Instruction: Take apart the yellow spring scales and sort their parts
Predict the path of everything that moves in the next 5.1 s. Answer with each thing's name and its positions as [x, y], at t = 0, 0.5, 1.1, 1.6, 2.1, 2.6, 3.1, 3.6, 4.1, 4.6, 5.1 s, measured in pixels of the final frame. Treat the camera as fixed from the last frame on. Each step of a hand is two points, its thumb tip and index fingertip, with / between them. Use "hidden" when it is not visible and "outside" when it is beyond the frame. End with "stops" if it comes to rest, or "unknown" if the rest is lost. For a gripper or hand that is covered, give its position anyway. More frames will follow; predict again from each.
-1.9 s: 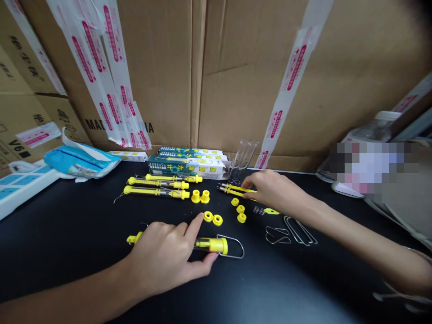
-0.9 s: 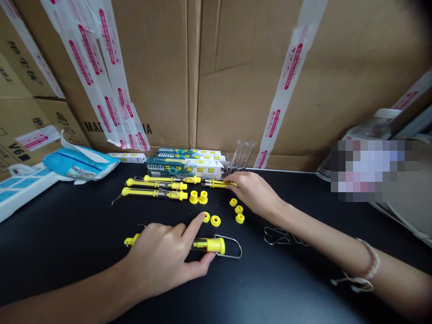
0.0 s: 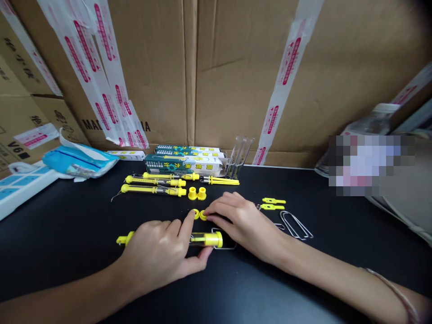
yellow spring scale with clear tube: [169, 239] [179, 249] [179, 248] [179, 248] [178, 248] [178, 244] [201, 243] [196, 227] [195, 234] [197, 236] [193, 237]
U-shaped metal handle: [225, 239] [235, 259] [236, 259] [236, 258] [236, 258] [233, 249] [245, 245] [244, 241] [245, 246] [248, 247] [245, 241]
large yellow end cap: [214, 239] [223, 260] [223, 259] [223, 258] [222, 258] [221, 247] [244, 242] [233, 238] [233, 245] [235, 247] [231, 241]
small yellow nut: [231, 198] [231, 198] [227, 201] [220, 211] stops
small yellow nut: [236, 205] [236, 205] [232, 206] [225, 206] [224, 206] stops
small yellow nut: [237, 213] [237, 213] [235, 213] [228, 213] [226, 212] [228, 210] stops
left hand: [203, 241]/[192, 214] [214, 259]/[203, 228] [214, 257]/[198, 237] [215, 259]/[198, 237] [214, 258]/[203, 232] [215, 250]/[206, 233] [241, 251]/[231, 236] [220, 238]/[227, 226] [220, 243]/[226, 240] [211, 245]/[229, 240] [222, 243]/[227, 232]
right hand: [210, 217]/[205, 216] [241, 223]/[231, 198] [234, 220]/[222, 198] [222, 219]/[216, 207] [219, 214]/[213, 210] [226, 213]/[221, 211] [242, 254]/[231, 233] [247, 234]/[232, 230] [250, 238]/[238, 240] [253, 238]/[243, 244] [248, 232]/[239, 229]

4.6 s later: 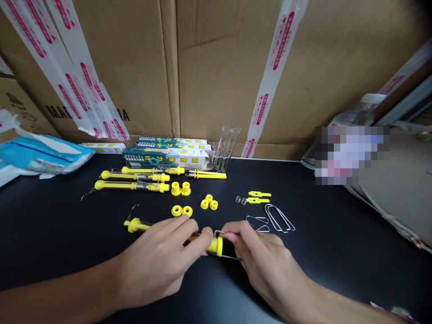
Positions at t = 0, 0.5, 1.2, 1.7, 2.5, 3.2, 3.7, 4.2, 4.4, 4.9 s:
yellow spring scale with clear tube: [175, 236] [170, 238] [164, 243] [163, 243] [167, 251] [169, 253] [169, 254] [169, 256] [169, 259] [163, 260]
U-shaped metal handle: [228, 245] [226, 239] [221, 237] [220, 233] [223, 242] [225, 245] [227, 247] [229, 248] [229, 250] [224, 247]
large yellow end cap: [215, 246] [211, 240] [210, 232] [209, 231] [214, 241] [216, 244] [217, 246] [219, 247] [220, 248] [215, 246]
left hand: [190, 245]/[210, 238] [200, 243]/[207, 230] [203, 242]/[208, 222] [203, 242]/[204, 226] [208, 250]/[210, 238] [210, 250]/[213, 237] [212, 255]/[214, 240] [211, 256]/[214, 241] [214, 260]/[216, 242] [206, 258]/[205, 237]
right hand: [233, 236]/[223, 242] [229, 230]/[221, 226] [222, 248]/[216, 256] [214, 251]/[221, 260] [220, 246]/[237, 273] [223, 249]/[237, 280] [227, 250]/[241, 284] [228, 249]/[246, 288] [232, 247]/[251, 290] [221, 256]/[236, 280]

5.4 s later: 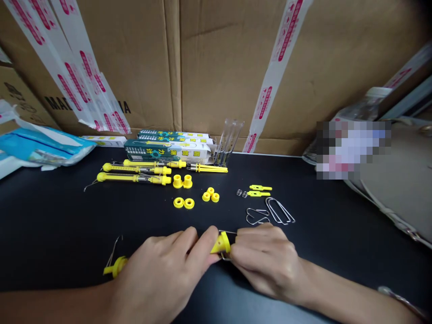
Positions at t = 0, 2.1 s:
yellow spring scale with clear tube: [169, 256] [167, 276]
U-shaped metal handle: [230, 246] [330, 295]
large yellow end cap: [221, 243] [227, 322]
left hand: [208, 246]/[209, 231] [199, 278]/[229, 278]
right hand: [234, 251]/[247, 284] [270, 258]/[252, 263]

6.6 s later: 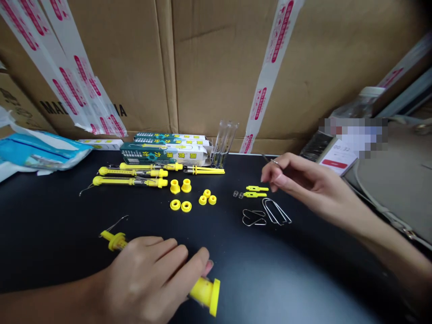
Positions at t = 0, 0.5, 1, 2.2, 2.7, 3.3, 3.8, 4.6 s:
yellow spring scale with clear tube: [161, 267] [162, 265] [161, 264] [161, 264] [161, 264] [163, 265] [162, 276] [157, 276]
U-shaped metal handle: [273, 167] [286, 194] [278, 209] [263, 192] [278, 206] stops
large yellow end cap: [207, 294] [207, 292] [206, 290] [206, 289] [206, 288] [201, 295] [198, 316] [191, 319]
left hand: [201, 268]/[208, 252] [200, 265]/[205, 254] [200, 263]/[204, 255] [201, 261]/[203, 254] [202, 260]/[203, 255] [192, 266]/[215, 242] [183, 280]/[202, 265] [190, 303]/[213, 268]
right hand: [270, 181]/[272, 186] [294, 201]/[292, 211] [286, 220]/[273, 203] [259, 188]/[264, 195] [276, 201]/[296, 208] [222, 233]/[248, 267] [230, 236]/[245, 267] [239, 240]/[242, 280]

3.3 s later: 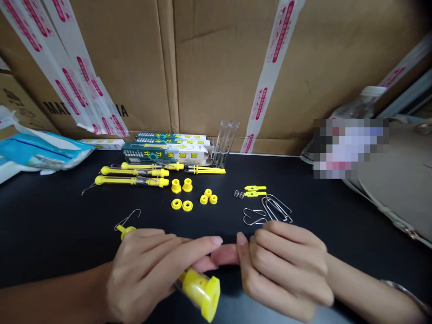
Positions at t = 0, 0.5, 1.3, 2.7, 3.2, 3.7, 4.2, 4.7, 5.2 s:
yellow spring scale with clear tube: [165, 263] [164, 273] [159, 274] [159, 273] [154, 239] [153, 239] [146, 240] [144, 240] [150, 233]
large yellow end cap: [203, 293] [199, 313] [192, 315] [202, 314] [202, 242] [214, 231] [224, 222] [230, 211] [243, 189]
left hand: [193, 263]/[216, 241] [184, 278]/[203, 264] [192, 300]/[215, 266] [192, 281]/[216, 258] [193, 232]/[199, 220] [204, 237]/[202, 226] [200, 235]/[204, 221] [198, 235]/[201, 220] [185, 224]/[199, 213]
right hand: [223, 231]/[249, 265] [231, 235]/[246, 265] [240, 238]/[243, 278] [218, 242]/[243, 267] [203, 284]/[206, 225] [217, 240]/[214, 229] [221, 230]/[219, 222] [233, 216]/[221, 201] [244, 194]/[235, 182]

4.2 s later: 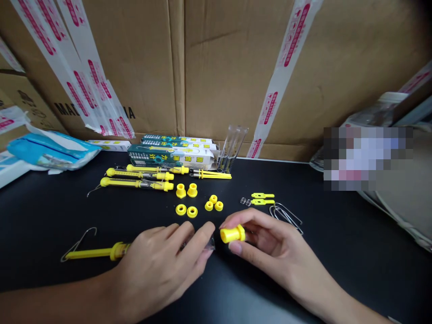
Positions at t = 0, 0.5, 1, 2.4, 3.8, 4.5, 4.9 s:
yellow spring scale with clear tube: [150, 249] [148, 249] [154, 241] [162, 249] [183, 237] [208, 241] [198, 245]
large yellow end cap: [233, 235] [241, 224] [253, 199] [203, 187] stops
left hand: [206, 246]/[210, 231] [204, 245]/[207, 229] [190, 232]/[205, 222] [201, 247]/[214, 246] [124, 255]/[136, 230] [192, 248]/[195, 236] [185, 252]/[182, 259]
right hand: [229, 243]/[227, 234] [243, 229]/[230, 212] [254, 205]/[244, 190] [205, 192]/[203, 184] [225, 236]/[219, 231] [232, 238]/[224, 224] [226, 241]/[226, 215]

